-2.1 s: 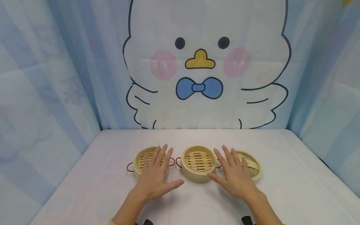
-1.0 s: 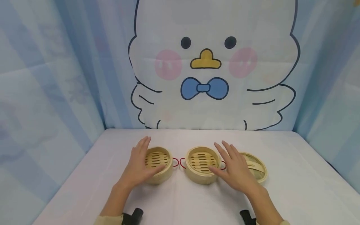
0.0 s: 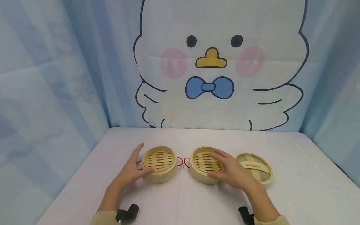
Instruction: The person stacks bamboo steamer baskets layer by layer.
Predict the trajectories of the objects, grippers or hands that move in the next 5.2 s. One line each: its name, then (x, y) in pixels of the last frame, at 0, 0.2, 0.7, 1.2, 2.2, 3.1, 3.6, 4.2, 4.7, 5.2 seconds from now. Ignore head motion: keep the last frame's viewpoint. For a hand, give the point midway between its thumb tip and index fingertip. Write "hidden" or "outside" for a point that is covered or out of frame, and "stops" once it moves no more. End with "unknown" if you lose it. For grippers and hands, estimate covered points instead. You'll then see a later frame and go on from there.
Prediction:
bamboo steamer basket with red handles: (206, 164) (206, 164) (206, 164) (206, 164) (203, 159) (175, 144) (161, 148) (158, 154) stops
left hand: (151, 154) (151, 156) (153, 160) stops
right hand: (208, 162) (209, 166) (213, 172) (215, 173) (212, 166) (182, 154) (168, 158) (163, 162) stops

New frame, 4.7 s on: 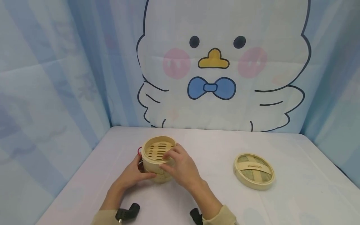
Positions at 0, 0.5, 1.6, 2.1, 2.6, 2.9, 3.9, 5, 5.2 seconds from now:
left hand: (154, 160) (154, 160) (150, 155) (149, 149) (154, 150) stops
right hand: (164, 162) (163, 162) (165, 158) (196, 147) (232, 141) (250, 148) (251, 164) (252, 166) (252, 167)

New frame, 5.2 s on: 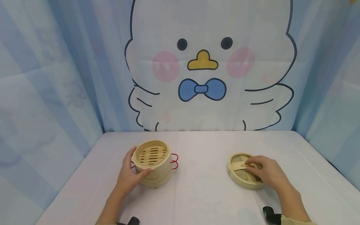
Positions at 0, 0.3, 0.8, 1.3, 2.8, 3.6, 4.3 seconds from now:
woven bamboo steamer lid: (246, 170) (246, 170) (245, 167) (229, 153) (163, 143) (148, 150) (147, 151)
right hand: (245, 166) (245, 166) (244, 163) (229, 150) (165, 140) (149, 146) (148, 146)

